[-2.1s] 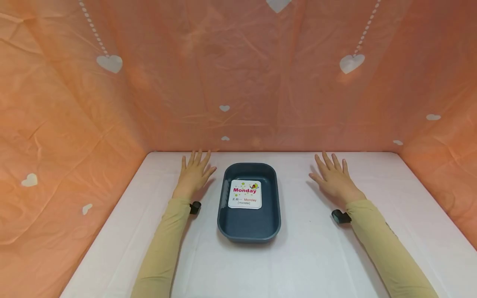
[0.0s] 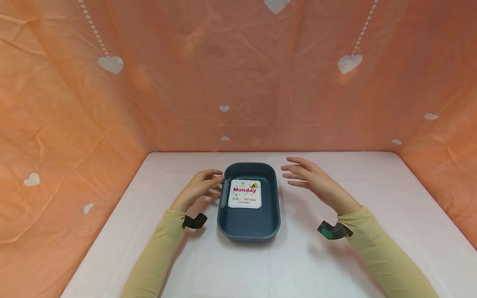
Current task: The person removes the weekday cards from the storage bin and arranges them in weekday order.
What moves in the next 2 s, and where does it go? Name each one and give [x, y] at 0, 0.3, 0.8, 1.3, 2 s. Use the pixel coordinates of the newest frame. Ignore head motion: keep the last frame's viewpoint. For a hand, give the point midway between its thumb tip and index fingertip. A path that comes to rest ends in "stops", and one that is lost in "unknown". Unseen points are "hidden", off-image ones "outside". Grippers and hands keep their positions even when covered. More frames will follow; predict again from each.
right hand: [285, 163] [271, 166] [254, 172] [251, 177] [257, 179]

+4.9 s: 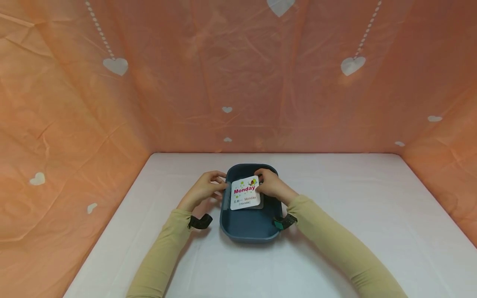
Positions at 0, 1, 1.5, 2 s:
white Monday flashcard: [245, 192] [246, 189] [247, 187] [253, 179]
right hand: [253, 182] [257, 178] [258, 176] [265, 167]

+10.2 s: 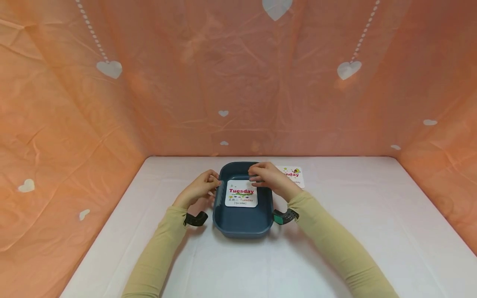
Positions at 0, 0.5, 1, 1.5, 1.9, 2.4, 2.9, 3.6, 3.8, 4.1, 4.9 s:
right hand: [246, 169] [243, 176] [244, 176] [245, 178] [242, 179] [244, 176] [243, 177] [248, 176] [246, 177] stops

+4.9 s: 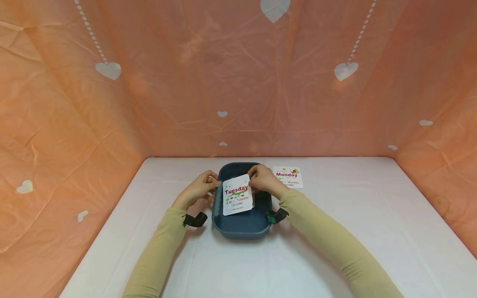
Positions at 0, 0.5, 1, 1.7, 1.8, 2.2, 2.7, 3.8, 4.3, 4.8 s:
white Tuesday flashcard: [237, 192] [237, 186] [238, 183] [243, 176] [245, 175] [259, 171] [283, 165] [314, 173] [318, 176] [320, 177]
right hand: [246, 180] [248, 177] [250, 175] [256, 170] [258, 168] [270, 162] [294, 159] [324, 169] [328, 171] [328, 173]

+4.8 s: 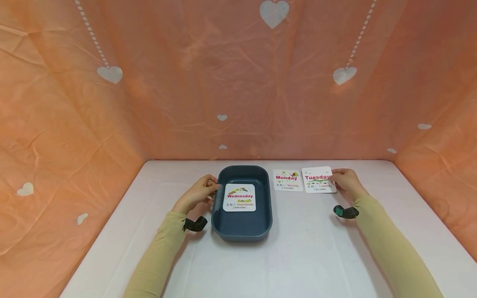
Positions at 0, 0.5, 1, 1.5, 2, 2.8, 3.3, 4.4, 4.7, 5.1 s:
right hand: [328, 176] [327, 178] [327, 179] [326, 179] [326, 181] [328, 175] [310, 166] [267, 164] [256, 169] [250, 177]

